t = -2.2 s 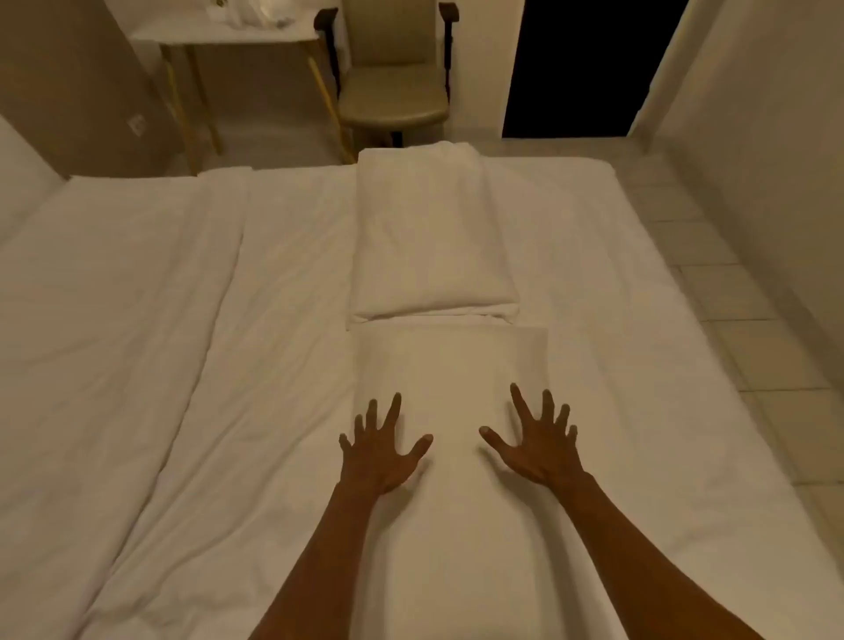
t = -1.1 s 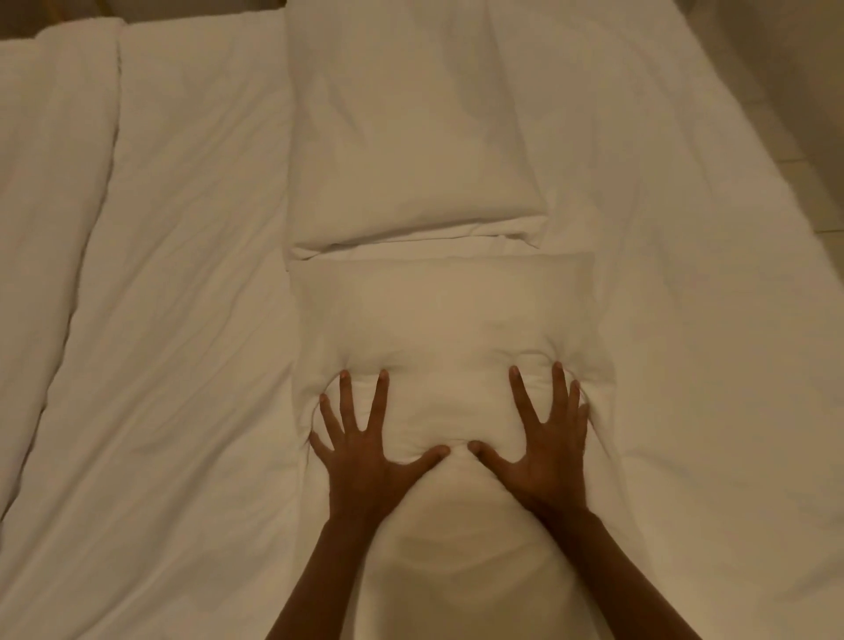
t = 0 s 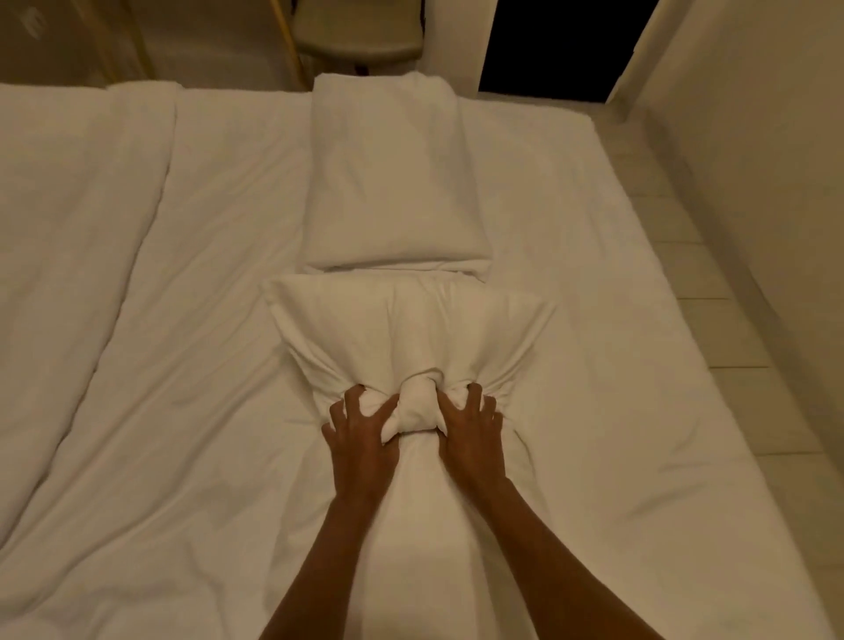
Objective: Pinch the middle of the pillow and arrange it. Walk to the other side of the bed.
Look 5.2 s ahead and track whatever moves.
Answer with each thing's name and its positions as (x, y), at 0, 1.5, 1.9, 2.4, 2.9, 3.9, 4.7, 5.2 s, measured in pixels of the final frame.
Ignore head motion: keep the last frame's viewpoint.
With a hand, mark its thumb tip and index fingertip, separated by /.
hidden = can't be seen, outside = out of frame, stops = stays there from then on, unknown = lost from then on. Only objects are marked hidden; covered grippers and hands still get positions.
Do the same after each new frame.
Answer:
white pillow: (415, 449) hidden hidden hidden hidden outside outside outside

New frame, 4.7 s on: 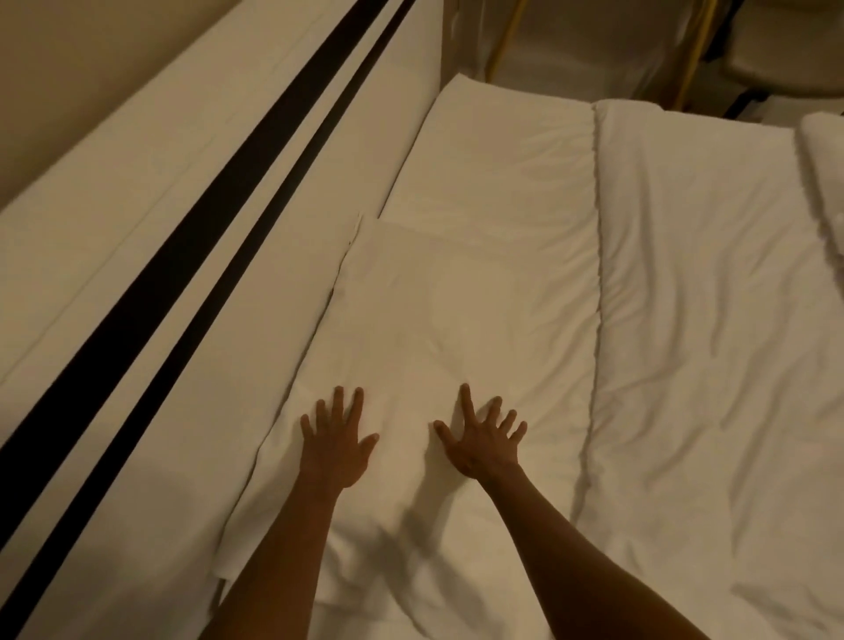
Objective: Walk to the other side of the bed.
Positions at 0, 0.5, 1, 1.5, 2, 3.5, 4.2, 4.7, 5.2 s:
left hand: (378, 428)/(358, 401) (627, 544)/(575, 455) outside unknown
right hand: (437, 420)/(468, 384) (793, 533)/(800, 460) outside unknown

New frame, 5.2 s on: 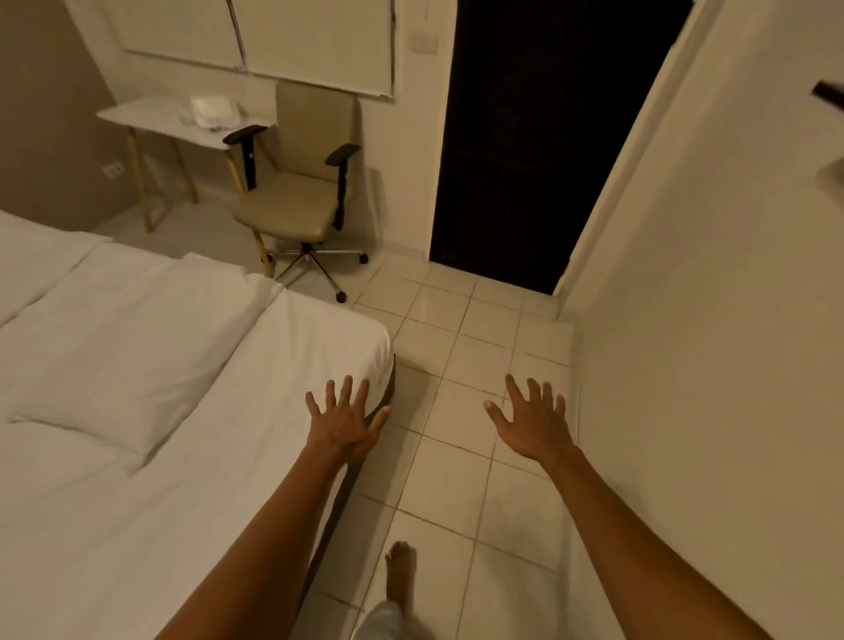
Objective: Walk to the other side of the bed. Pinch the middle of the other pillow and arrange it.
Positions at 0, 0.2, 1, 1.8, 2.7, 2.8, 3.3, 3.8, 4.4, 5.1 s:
white pillow: (152, 356) (152, 356) (152, 356) (152, 356) (152, 356) (152, 356) (152, 356) (152, 356) (152, 356) (171, 346)
left hand: (386, 407)/(366, 374) (400, 351)/(382, 327) (439, 253)/(418, 244) (392, 179)/(368, 181) (304, 170)/(279, 181) (292, 173)/(265, 187) (212, 192)/(187, 208) (161, 225)/(147, 251) (147, 306)/(148, 335) (160, 328)/(164, 360)
right hand: (490, 401)/(511, 375) (492, 345)/(511, 328) (490, 243)/(497, 233) (417, 178)/(416, 171) (308, 160)/(295, 156) (294, 162)/(280, 158) (208, 175)/(189, 172) (146, 213)/(120, 219) (131, 299)/(94, 309) (157, 326)/(110, 347)

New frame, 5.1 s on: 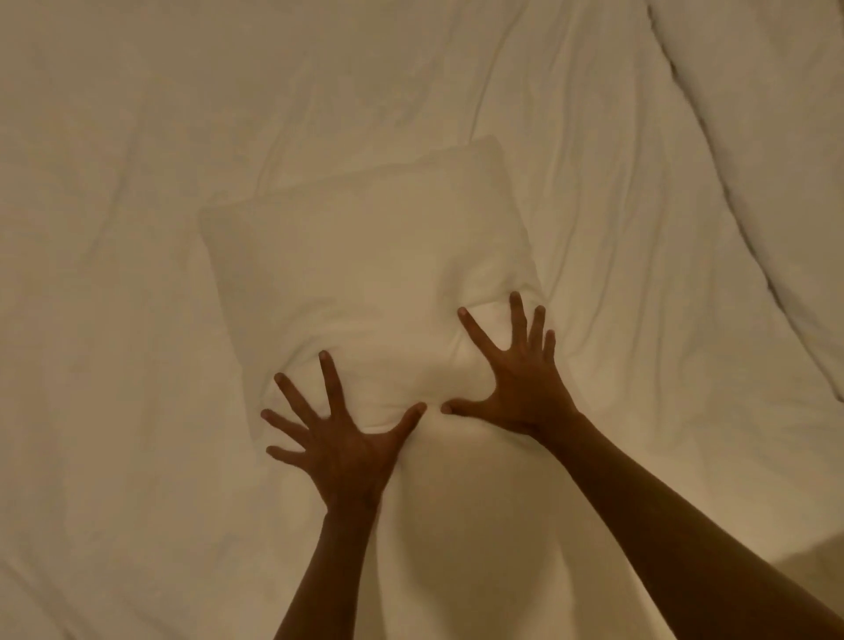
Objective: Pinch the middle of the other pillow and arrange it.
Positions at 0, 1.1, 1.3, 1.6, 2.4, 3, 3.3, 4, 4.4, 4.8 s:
white pillow: (422, 396) (433, 411) (461, 434) (731, 524) hidden hidden hidden outside outside outside
left hand: (424, 410)/(323, 359) (395, 425)/(390, 381) (417, 431)/(414, 395) (672, 467)/(667, 412) unknown
right hand: (440, 408)/(470, 309) (450, 399)/(455, 364) (493, 422)/(499, 383) (814, 503)/outside unknown

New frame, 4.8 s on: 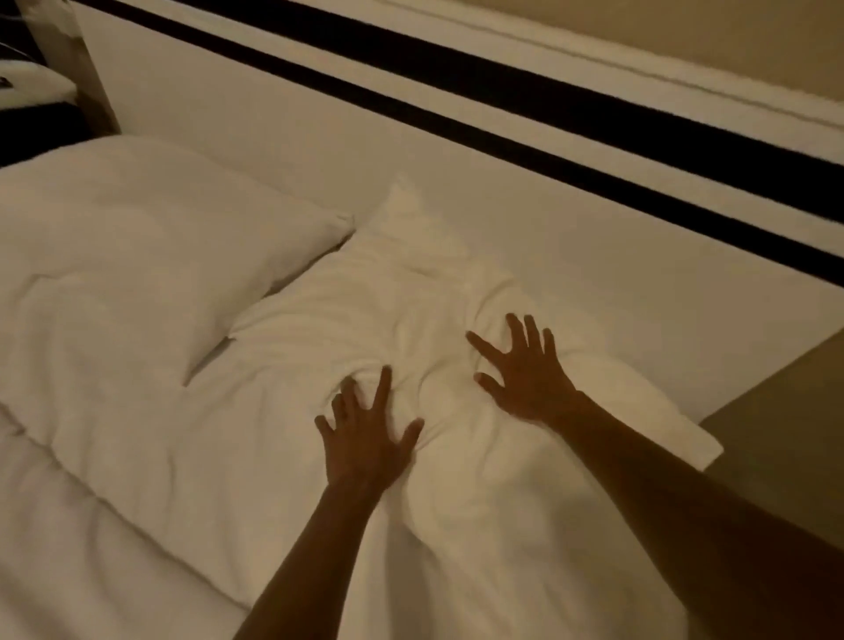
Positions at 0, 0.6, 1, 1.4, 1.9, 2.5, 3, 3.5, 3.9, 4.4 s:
white pillow: (455, 396) (468, 397) (467, 407) (477, 373) (443, 413) (448, 424) stops
left hand: (419, 420)/(383, 366) (390, 360)/(370, 325) (394, 358)/(403, 347) (369, 296)/(391, 286) (401, 373)/(384, 329) (379, 339)/(367, 306) (413, 344)/(397, 306) (434, 393)/(418, 343) (421, 484)/(387, 385) (400, 492)/(371, 431)
right hand: (476, 367)/(473, 329) (507, 408)/(544, 363) (522, 436)/(561, 403) (561, 360)/(563, 360) (513, 417)/(529, 415) (533, 424)/(575, 390) (526, 413)/(598, 388) (475, 410)/(528, 366) (464, 479)/(544, 410) (470, 489)/(539, 435)

